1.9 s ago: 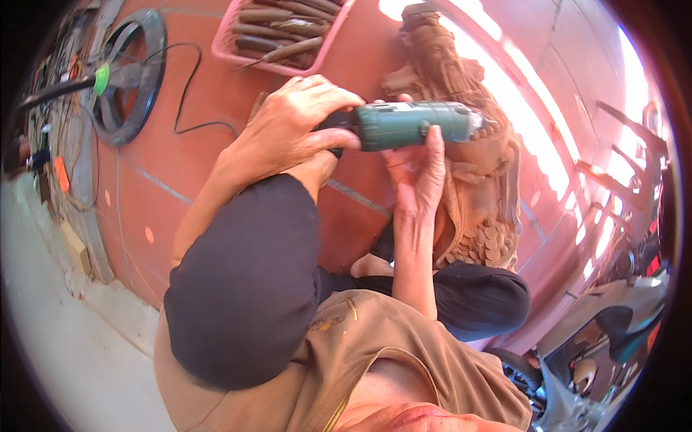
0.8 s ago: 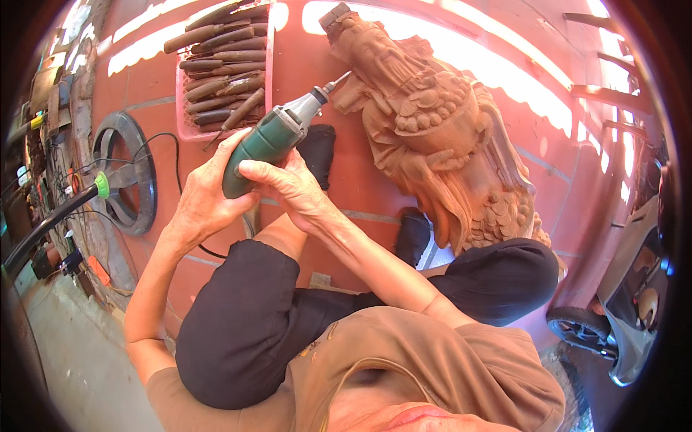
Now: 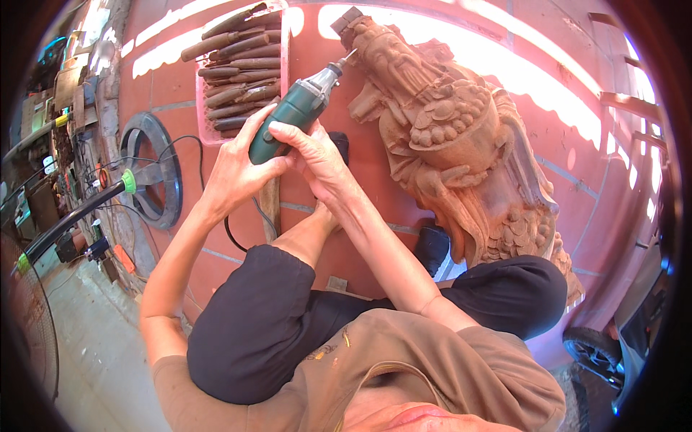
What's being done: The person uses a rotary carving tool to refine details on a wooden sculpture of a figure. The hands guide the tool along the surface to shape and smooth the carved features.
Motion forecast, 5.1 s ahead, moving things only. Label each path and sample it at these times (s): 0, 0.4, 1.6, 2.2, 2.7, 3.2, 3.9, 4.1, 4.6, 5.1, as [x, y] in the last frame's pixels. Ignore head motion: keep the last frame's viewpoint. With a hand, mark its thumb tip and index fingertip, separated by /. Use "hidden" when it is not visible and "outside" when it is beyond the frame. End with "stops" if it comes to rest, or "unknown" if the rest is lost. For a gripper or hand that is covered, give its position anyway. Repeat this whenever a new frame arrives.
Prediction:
green rotary carving tool: [298, 108] [304, 100] [320, 73] [319, 72] [316, 77] [313, 83] [311, 95] [312, 98] [315, 105] [319, 112]
left hand: [289, 161]/[275, 106] [291, 148]/[281, 92] [305, 115]/[295, 64] [306, 114]/[294, 63] [305, 120]/[292, 69] [302, 129]/[288, 78] [303, 138]/[288, 88] [307, 142]/[290, 94] [314, 148]/[293, 100] [323, 152]/[300, 109]
right hand: [275, 127]/[281, 107] [285, 113]/[287, 97] [305, 82]/[295, 71] [304, 81]/[293, 72] [303, 84]/[292, 75] [299, 91]/[291, 82] [297, 103]/[294, 93] [299, 104]/[297, 98] [302, 111]/[300, 103] [306, 119]/[308, 109]

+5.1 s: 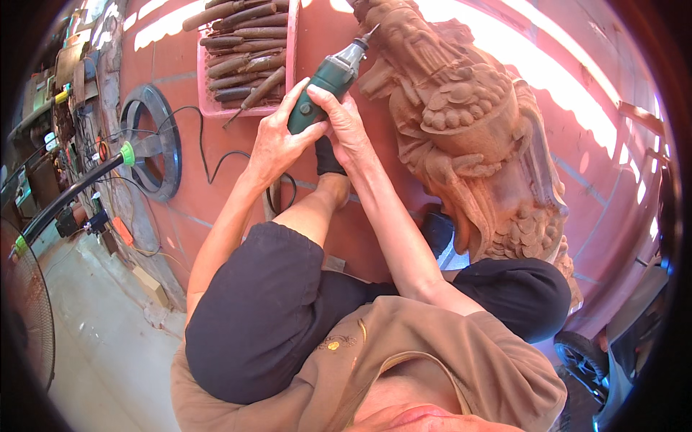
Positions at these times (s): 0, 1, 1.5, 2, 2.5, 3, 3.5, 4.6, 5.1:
green rotary carving tool: [327, 84] [338, 91] [338, 99] [335, 96] [338, 78] [339, 78] [336, 85] [338, 94] [334, 95]
left hand: [328, 127]/[306, 80] [341, 130]/[318, 87] [340, 137]/[319, 95] [338, 136]/[314, 92] [341, 122]/[316, 74] [342, 121]/[317, 75] [339, 126]/[315, 81] [340, 134]/[318, 92] [337, 136]/[315, 93]
right hand: [312, 91]/[314, 81] [324, 95]/[328, 87] [326, 101]/[329, 94] [324, 99]/[326, 92] [326, 81]/[327, 74] [327, 80]/[326, 74] [322, 89]/[325, 81] [324, 99]/[328, 91] [323, 99]/[327, 92]

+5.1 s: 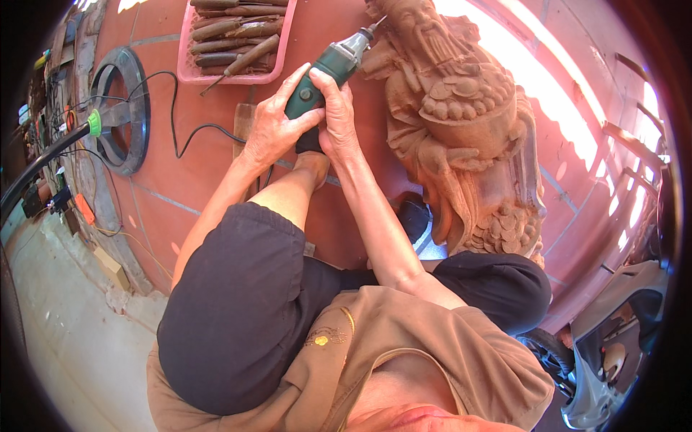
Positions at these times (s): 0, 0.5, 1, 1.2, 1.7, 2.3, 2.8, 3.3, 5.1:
green rotary carving tool: [329, 70] [332, 63] [325, 71] [322, 59] [341, 17] [352, 1] [339, 7] [317, 21] outside
left hand: [326, 113]/[308, 65] [331, 107]/[309, 57] [320, 114]/[302, 65] [314, 105]/[298, 49] [311, 62]/outside [317, 36]/outside [302, 48]/outside [284, 66]/[294, 4] outside
right hand: [318, 72]/[320, 66] [319, 66]/[322, 60] [312, 74]/[312, 67] [309, 61]/[307, 52] [335, 16]/[313, 11] outside [337, 3]/outside [312, 22]/[286, 16] outside

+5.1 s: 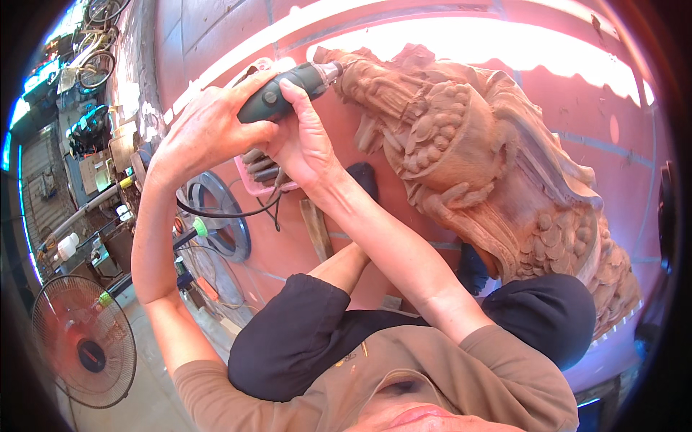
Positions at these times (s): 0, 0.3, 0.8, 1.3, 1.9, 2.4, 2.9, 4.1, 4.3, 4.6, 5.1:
green rotary carving tool: [295, 86] [302, 65] [316, 49] [318, 46] [312, 47] [306, 49] [291, 64] [292, 124] [292, 130] [299, 131] [304, 119]
left hand: [268, 127]/[276, 70] [267, 101]/[288, 52] [279, 72]/[304, 42] [287, 62]/[316, 36] [274, 66]/[304, 35] [271, 68]/[300, 37] [258, 90]/[281, 51] [280, 169]/[269, 117] [286, 175]/[271, 124] [292, 176]/[276, 126] [299, 163]/[281, 112]
right hand: [290, 81]/[268, 75] [299, 58]/[271, 54] [323, 35]/[294, 27] [330, 31]/[300, 21] [320, 30]/[289, 21] [318, 31]/[284, 23] [295, 49]/[261, 46] [283, 130]/[269, 125] [284, 137]/[272, 133] [288, 139]/[282, 132] [293, 126]/[287, 122]

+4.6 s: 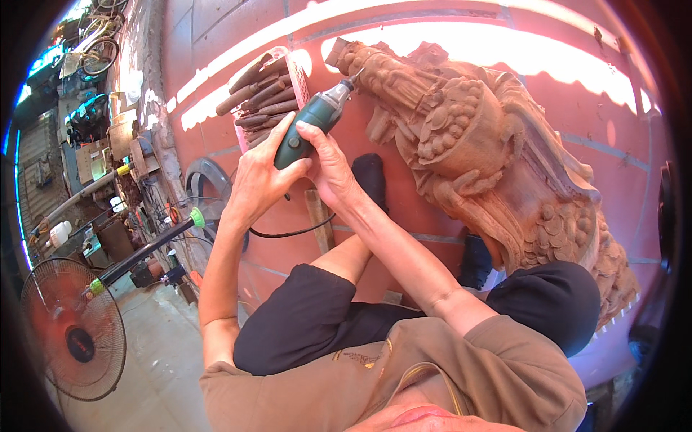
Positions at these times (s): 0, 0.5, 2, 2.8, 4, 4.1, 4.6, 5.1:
green rotary carving tool: [314, 119] [319, 107] [304, 105] [305, 107] [304, 111] [303, 111] [303, 111] [310, 117]
left hand: [305, 162]/[291, 113] [312, 150]/[297, 99] [294, 146]/[283, 98] [295, 146]/[285, 98] [294, 148]/[282, 102] [294, 148]/[282, 102] [296, 150]/[285, 104] [305, 155]/[291, 111]
right hand: [304, 125]/[295, 120] [310, 112]/[301, 110] [293, 108]/[288, 106] [295, 109]/[288, 107] [293, 113]/[286, 111] [294, 113]/[286, 111] [294, 115]/[288, 112] [299, 124]/[297, 119]

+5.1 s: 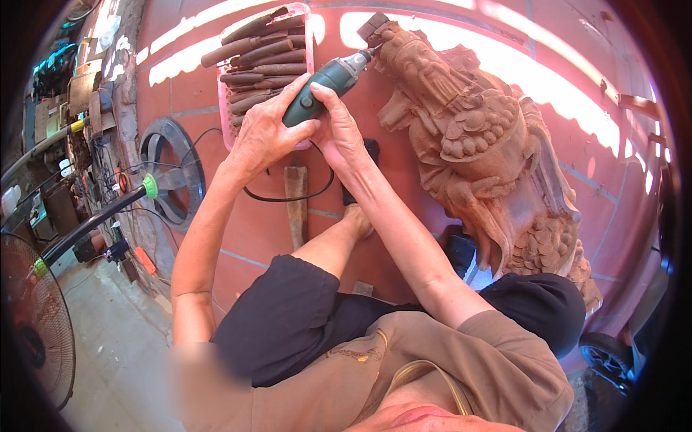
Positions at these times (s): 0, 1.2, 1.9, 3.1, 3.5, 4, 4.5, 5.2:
green rotary carving tool: [328, 84] [328, 93] [332, 98] [333, 99] [335, 92] [332, 98] [333, 94] [333, 104]
left hand: [312, 125]/[307, 73] [317, 132]/[306, 82] [321, 136]/[312, 90] [324, 138]/[312, 90] [326, 131]/[313, 83] [324, 136]/[312, 88] [326, 131]/[312, 84] [328, 142]/[315, 94]
right hand: [316, 89]/[307, 84] [319, 95]/[311, 92] [321, 101]/[314, 98] [323, 103]/[316, 99] [330, 91]/[321, 89] [339, 86]/[328, 87] [339, 81]/[330, 83] [340, 90]/[329, 93]

